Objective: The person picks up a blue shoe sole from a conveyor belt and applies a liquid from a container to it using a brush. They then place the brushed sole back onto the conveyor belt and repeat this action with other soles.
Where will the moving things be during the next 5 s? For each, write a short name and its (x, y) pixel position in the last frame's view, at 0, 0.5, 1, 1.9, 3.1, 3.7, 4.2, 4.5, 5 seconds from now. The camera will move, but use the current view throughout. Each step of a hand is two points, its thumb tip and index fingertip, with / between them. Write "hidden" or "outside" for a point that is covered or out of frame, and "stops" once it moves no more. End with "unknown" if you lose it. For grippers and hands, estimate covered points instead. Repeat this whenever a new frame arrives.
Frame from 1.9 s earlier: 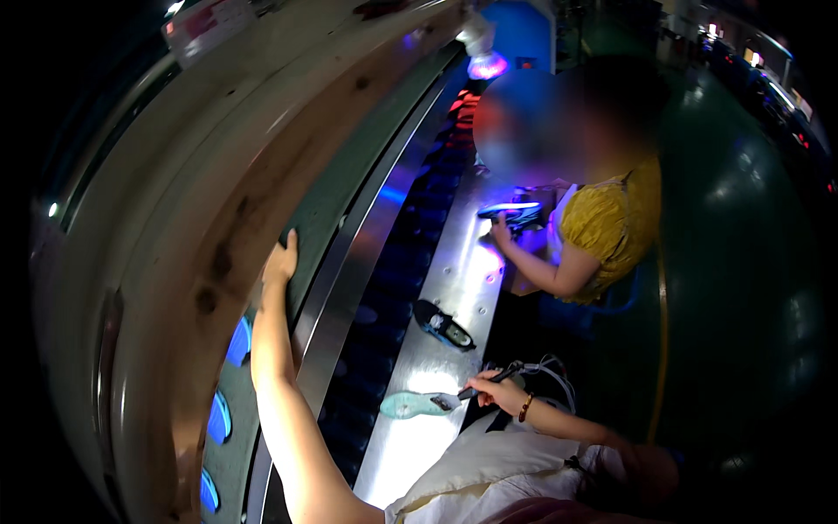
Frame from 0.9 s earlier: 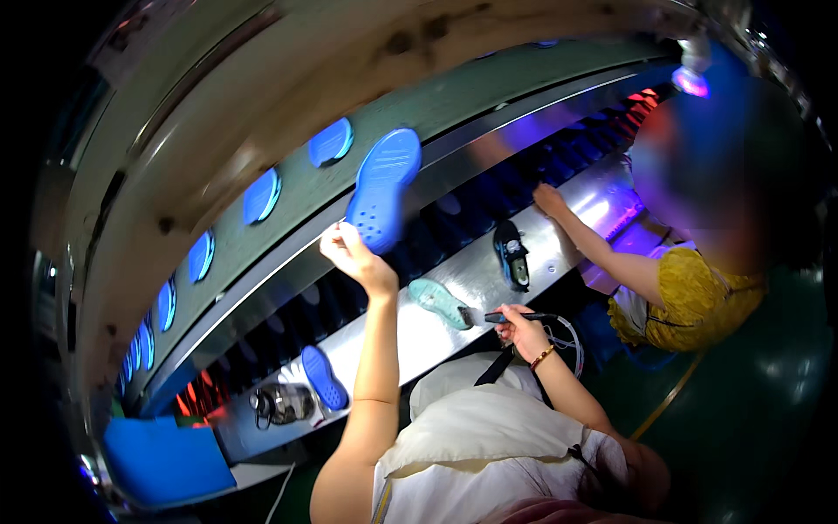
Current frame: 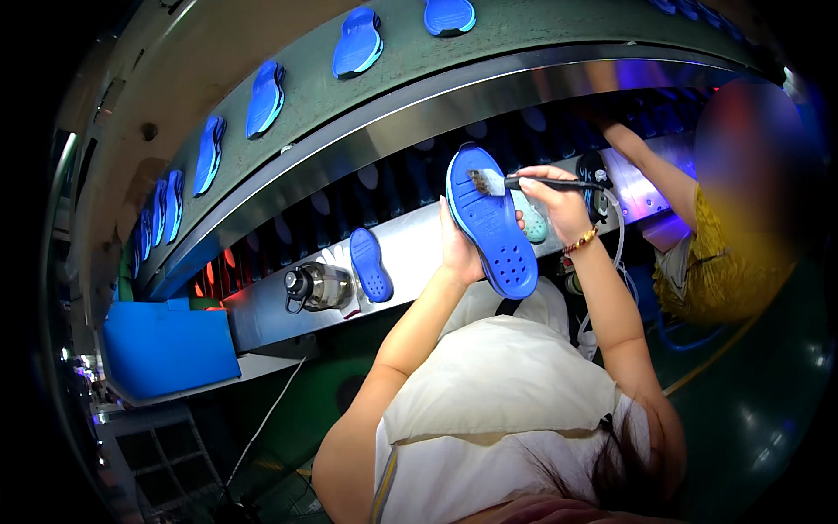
black-handled glue brush with hose: (526, 182) (505, 261) (519, 216) (536, 256) (546, 231) (557, 205) (542, 206) (533, 271) (537, 218)
blue shoe sole: (490, 220) (444, 218) (476, 213) (432, 168) (519, 206) (498, 204) (493, 222) (470, 210) (467, 188)
left hand: (439, 199)/(508, 194) (398, 202)/(458, 196) (420, 185)/(492, 179) (366, 164)/(452, 132) (490, 190)/(511, 205) (446, 173)/(479, 195) (443, 176)/(507, 179) (419, 170)/(485, 167) (408, 155)/(472, 144)
right hand: (526, 183)/(519, 175) (490, 265)/(484, 254) (506, 217)/(501, 208) (534, 256)/(530, 242) (545, 255)/(535, 240) (559, 230)/(553, 214) (531, 207)/(530, 202) (517, 266)/(518, 260) (518, 234)/(517, 222)

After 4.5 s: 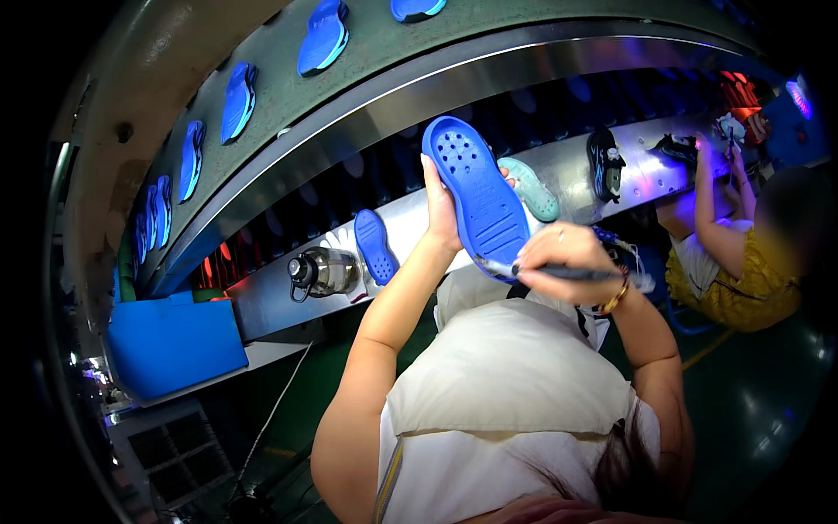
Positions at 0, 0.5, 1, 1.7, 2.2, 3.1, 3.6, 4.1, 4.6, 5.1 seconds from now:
black-handled glue brush with hose: (547, 272) (553, 215) (575, 246) (576, 200) (567, 208) (584, 245) (606, 222) (600, 176) (617, 219) (608, 210)
blue shoe sole: (479, 199) (477, 176) (488, 169) (510, 128) (524, 124) (569, 192) (553, 202) (544, 181) (561, 129) outside
left hand: (422, 156)/(494, 151) (410, 142)/(481, 126) (426, 127)/(500, 118) (452, 144)/(506, 127) (477, 136)/(527, 124) (543, 158)/(561, 176) (540, 179)/(548, 189) (516, 164)/(541, 173) (525, 111)/(544, 114) outside/(555, 1)
right hand: (531, 267)/(532, 260) (533, 232)/(531, 219) (548, 257)/(543, 243) (576, 198)/(571, 191) (560, 213)/(559, 201) (580, 259)/(570, 242) (599, 240)/(591, 227) (597, 170)/(592, 170) (630, 207)/(616, 213) (625, 201)/(614, 204)

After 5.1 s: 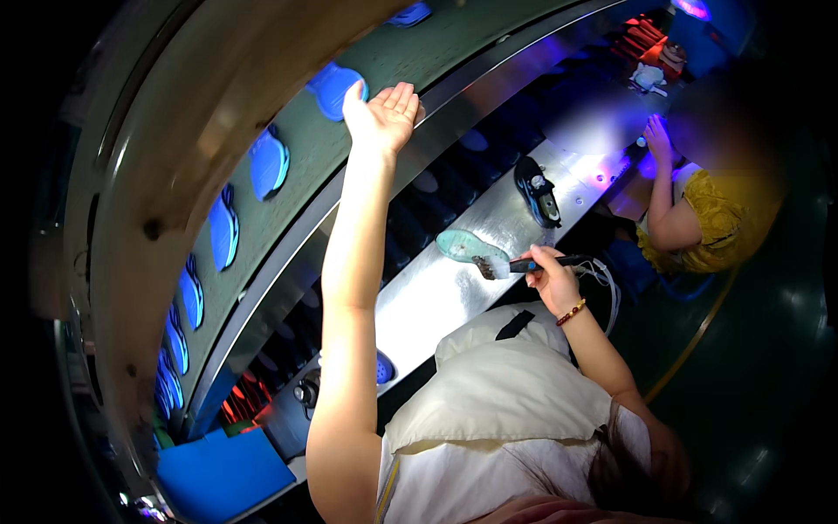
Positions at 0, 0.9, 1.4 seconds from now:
blue shoe sole: hidden (425, 20) (434, 59)
left hand: (360, 80)/(393, 84) (442, 35)/(412, 9) (429, 91)/(409, 82)

